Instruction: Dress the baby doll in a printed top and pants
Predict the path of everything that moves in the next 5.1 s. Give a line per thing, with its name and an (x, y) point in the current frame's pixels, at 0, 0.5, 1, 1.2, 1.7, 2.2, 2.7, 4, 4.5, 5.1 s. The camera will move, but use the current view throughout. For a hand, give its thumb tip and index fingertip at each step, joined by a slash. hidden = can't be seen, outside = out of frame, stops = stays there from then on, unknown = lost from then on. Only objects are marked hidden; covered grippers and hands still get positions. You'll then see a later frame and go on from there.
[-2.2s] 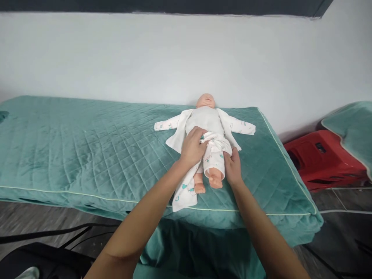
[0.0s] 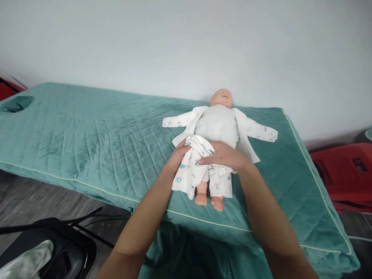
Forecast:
white printed baby pants: (201, 167) (207, 165) (204, 168) (207, 167) (212, 175) (217, 191) (208, 193) (202, 184) (198, 173) (208, 168)
left hand: (195, 146)/(197, 141) (205, 156)/(204, 142) (197, 151)/(198, 140) (198, 152)/(199, 141) (201, 174)/(198, 176) (216, 219)/(214, 214) (189, 210)/(189, 208) (185, 166)/(186, 166) (192, 145)/(196, 142) (191, 143)/(193, 140)
right hand: (199, 161)/(196, 151) (205, 143)/(206, 140) (200, 161)/(192, 149) (202, 155)/(196, 146) (206, 158)/(206, 158) (211, 168)/(209, 168) (208, 177)/(208, 173) (202, 181)/(206, 174) (207, 166)/(208, 166) (213, 152)/(216, 153)

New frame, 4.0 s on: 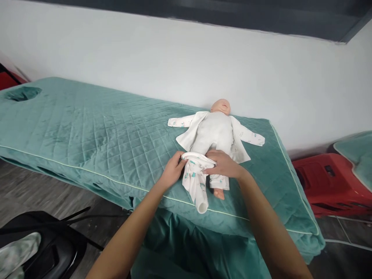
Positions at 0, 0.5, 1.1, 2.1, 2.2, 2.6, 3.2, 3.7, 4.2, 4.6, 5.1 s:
white printed baby pants: (201, 175) (198, 166) (206, 163) (206, 164) (209, 165) (211, 162) (212, 153) (210, 155) (210, 157) (210, 158) (211, 155)
left hand: (188, 159)/(188, 159) (194, 142)/(197, 141) (193, 142)/(194, 139) (187, 147)/(193, 144) (189, 144)/(194, 144) (212, 152)/(205, 152) (199, 129)/(195, 134) (200, 135)/(198, 135) (198, 141)/(199, 137) (196, 141)/(199, 138) (200, 139)/(200, 135)
right hand: (202, 172)/(205, 167) (206, 160)/(207, 160) (212, 149)/(215, 150) (212, 150)/(211, 150) (217, 146)/(214, 149) (218, 144)/(220, 145) (234, 135)/(233, 132) (231, 134)/(234, 132) (229, 145)/(231, 141) (228, 145)/(230, 142) (227, 142)/(227, 139)

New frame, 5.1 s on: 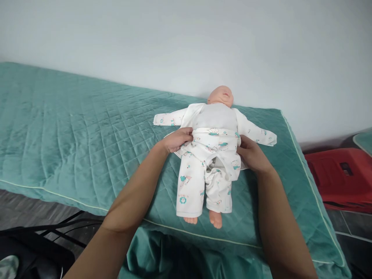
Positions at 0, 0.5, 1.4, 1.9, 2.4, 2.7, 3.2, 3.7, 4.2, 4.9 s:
left hand: (194, 142)/(195, 137) (191, 140)/(200, 130) (196, 140)/(200, 137) (192, 138)/(194, 136) (197, 131)/(197, 128) (202, 136)/(200, 132) (201, 129)/(197, 131) (201, 116)/(198, 120) (197, 122)/(194, 124) (192, 121)/(189, 121)
right hand: (230, 147)/(229, 142) (238, 140)/(234, 138) (232, 144)/(233, 141) (233, 143)/(234, 139) (236, 136)/(238, 134) (232, 139)/(235, 136) (231, 137)/(235, 141) (232, 121)/(234, 128) (238, 125)/(240, 130) (236, 138)/(237, 134)

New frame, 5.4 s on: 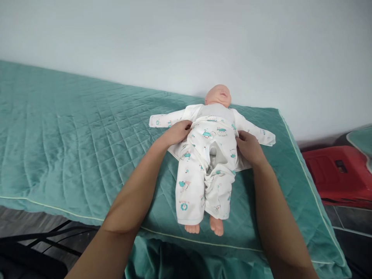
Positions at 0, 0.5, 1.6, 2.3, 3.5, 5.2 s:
white printed baby pants: (208, 165) (210, 165) (206, 164) (206, 165) (211, 168) (214, 170)
left hand: (192, 131)/(195, 132) (195, 131)/(198, 131) (194, 139)/(196, 132) (193, 137)/(192, 134) (203, 138)/(205, 131) (205, 134)/(207, 131)
right hand: (234, 139)/(230, 139) (230, 139)/(227, 134) (229, 139)/(231, 137) (229, 141)/(229, 137) (227, 139)/(225, 132) (228, 138)/(226, 135)

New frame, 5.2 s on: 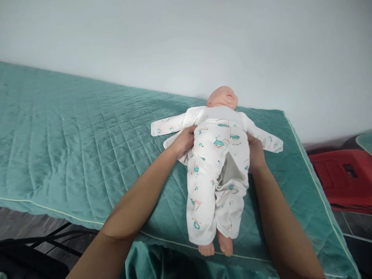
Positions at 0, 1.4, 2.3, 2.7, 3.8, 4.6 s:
left hand: (209, 137)/(211, 134) (214, 138)/(213, 132) (207, 129)/(211, 136) (209, 129)/(210, 135) (194, 128)/(196, 128) (209, 131)/(204, 132)
right hand: (233, 141)/(231, 138) (232, 139)/(231, 133) (229, 141)/(227, 134) (231, 137)/(229, 136) (244, 133)/(242, 132) (235, 136)/(237, 139)

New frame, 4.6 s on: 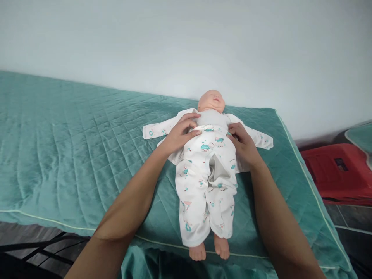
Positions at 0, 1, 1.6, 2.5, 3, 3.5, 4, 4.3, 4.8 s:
white printed baby pants: (208, 178) (207, 171) (208, 167) (209, 170) (208, 170) (208, 170) (208, 183) (209, 178) (209, 179)
left hand: (201, 132)/(196, 133) (199, 115)/(196, 119) (198, 113)/(204, 113) (178, 164)/(185, 155) (187, 236)/(202, 229) (185, 232)/(196, 229) (188, 245)/(194, 246) (194, 252)/(203, 253) (182, 238)/(194, 231)
right hand: (226, 135)/(229, 139) (223, 121)/(223, 129) (225, 118)/(220, 117) (232, 172)/(234, 160) (214, 227)/(206, 222) (208, 222)/(202, 220) (203, 261)/(195, 259) (203, 240)/(204, 236) (210, 248)/(203, 250)

